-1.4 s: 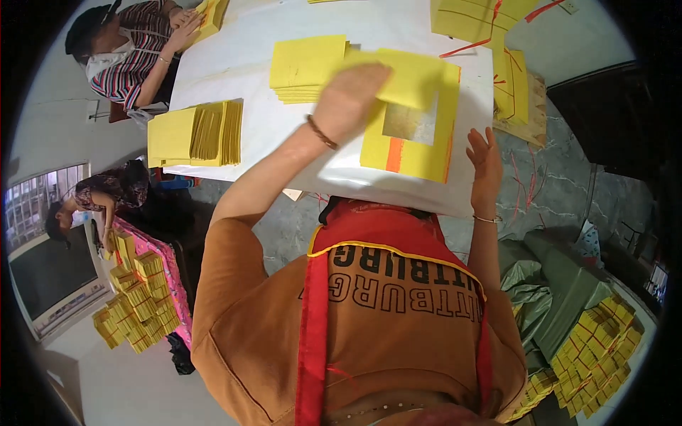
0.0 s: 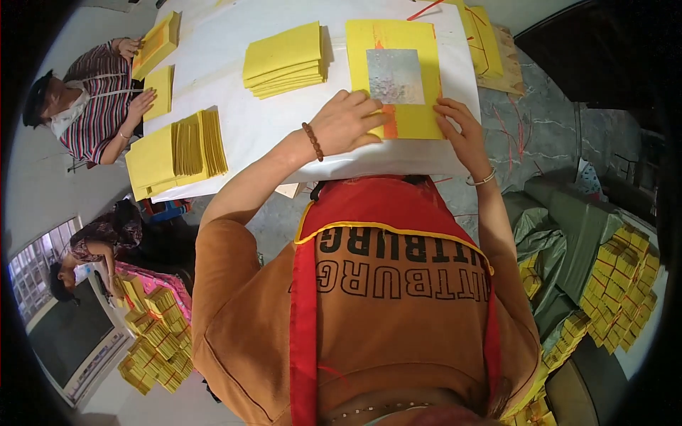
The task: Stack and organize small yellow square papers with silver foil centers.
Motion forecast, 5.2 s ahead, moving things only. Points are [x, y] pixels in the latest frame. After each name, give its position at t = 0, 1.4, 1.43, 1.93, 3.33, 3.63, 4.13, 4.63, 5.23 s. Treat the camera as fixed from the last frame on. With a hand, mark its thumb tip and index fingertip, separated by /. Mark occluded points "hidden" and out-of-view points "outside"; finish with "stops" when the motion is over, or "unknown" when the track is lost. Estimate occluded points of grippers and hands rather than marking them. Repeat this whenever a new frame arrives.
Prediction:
left hand: [374, 133]/[389, 110] [383, 125]/[382, 116] [383, 121]/[380, 115] [376, 116]/[376, 116] [361, 82]/[355, 91] [361, 78]/[355, 89] [377, 88]/[377, 59] [406, 132]/[404, 92] [391, 95]/[404, 70]
right hand: [440, 120]/[437, 107] [451, 109]/[425, 104] [452, 108]/[425, 105] [456, 105]/[427, 102] [429, 87]/[432, 75] [425, 86]/[429, 71] [424, 85]/[430, 74] [427, 91]/[437, 66] [466, 87]/[455, 72]

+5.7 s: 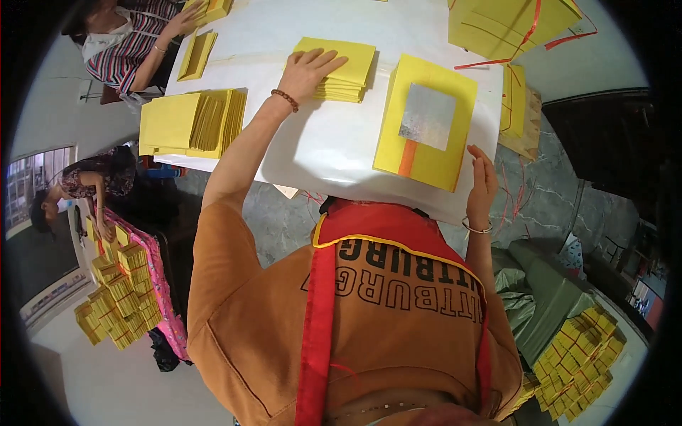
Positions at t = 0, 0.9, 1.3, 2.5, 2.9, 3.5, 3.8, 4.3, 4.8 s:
yellow paper packet with silver foil: [427, 117] [427, 117] [426, 116] [426, 113] [426, 114] [427, 111] [422, 133] [425, 127] [426, 125]
left hand: [319, 74]/[343, 57] [335, 89]/[354, 55] [395, 170]/[408, 155] [402, 146]/[400, 148] [401, 148]/[398, 150] [379, 133]/[405, 121] [376, 155]/[396, 153] [393, 125]/[396, 107] [395, 127]/[388, 94]
right hand: [480, 160]/[474, 146] [452, 165]/[455, 151] [456, 160]/[451, 153] [476, 158]/[454, 151] [475, 162]/[454, 152] [454, 157]/[458, 145] [445, 175]/[446, 163] [453, 147]/[470, 128] [453, 145]/[465, 135]

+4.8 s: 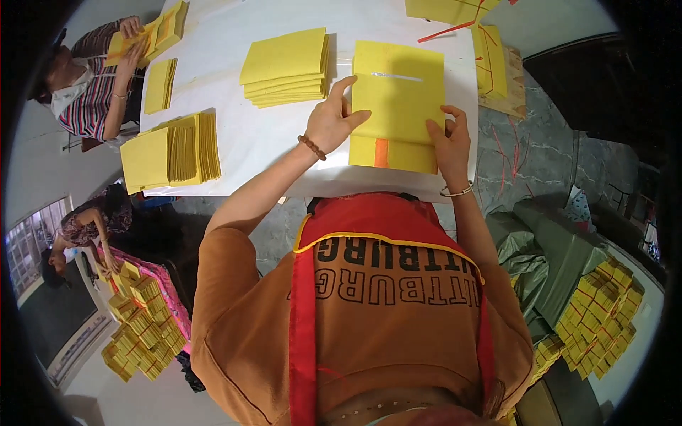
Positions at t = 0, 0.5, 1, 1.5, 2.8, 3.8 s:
yellow paper packet with silver foil: [399, 108] [397, 108] [398, 111] [394, 104] [300, 59] hidden
stack of folded yellow papers: [285, 68] [285, 68] [285, 68] [285, 68] [294, 69] [314, 24]
left hand: [365, 117]/[352, 84] [398, 166]/[407, 127] [397, 163]/[406, 130] [384, 124]/[401, 101] [276, 66]/[283, 73] [307, 66]/[271, 22]
right hand: [431, 123]/[441, 110] [430, 124]/[437, 114] [405, 168]/[415, 134] [467, 102]/[454, 82] [327, 56]/[327, 63] [347, 46]/outside

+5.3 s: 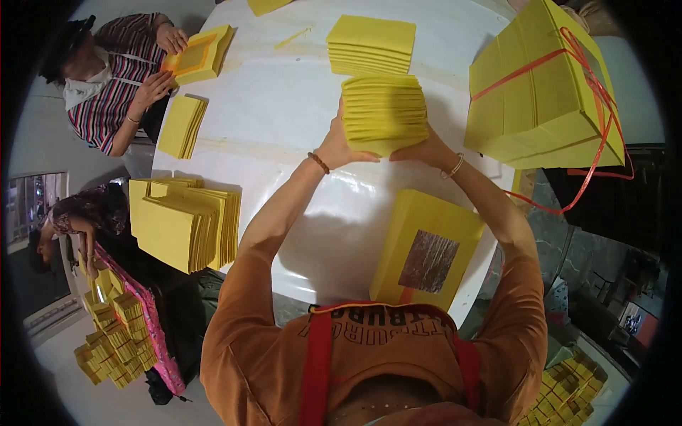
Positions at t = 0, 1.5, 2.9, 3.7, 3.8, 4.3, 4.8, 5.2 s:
stack of folded yellow papers: [384, 114] [392, 116] [401, 116] [376, 92] [386, 91] [390, 111] [388, 118] [364, 103]
left hand: [378, 162]/[360, 99] [386, 154]/[356, 81] [390, 151]/[369, 109] [375, 123]/[380, 100] [344, 121]/[347, 79] [362, 145]/[335, 68] [364, 144]/[352, 93] [340, 99]/[320, 93]
right hand: [391, 162]/[405, 95] [396, 144]/[410, 99] [411, 161]/[419, 94] [401, 126]/[431, 85] [409, 130]/[441, 81] [415, 150]/[435, 93] [409, 147]/[418, 109] [392, 103]/[389, 107]

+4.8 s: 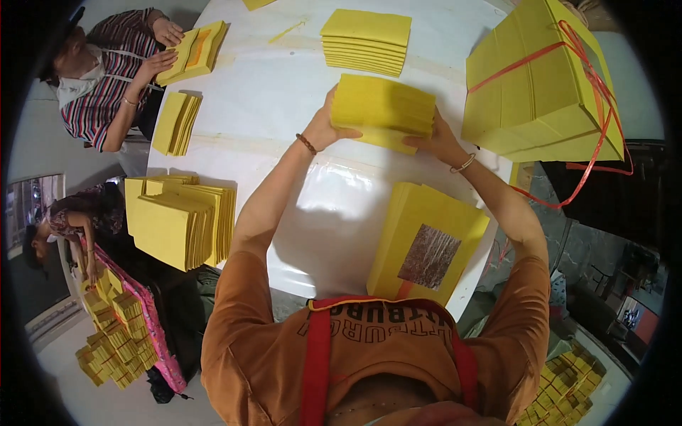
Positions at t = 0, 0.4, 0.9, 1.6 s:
stack of folded yellow papers: [383, 111] [358, 96] [351, 84] [355, 85]
left hand: [358, 138]/[345, 87] [333, 92]/[314, 87] [331, 74]/[320, 77] [318, 60]/[321, 70]
right hand: [404, 140]/[413, 102] [387, 96]/[383, 100] [383, 75]/[373, 89] [420, 72]/[410, 87]

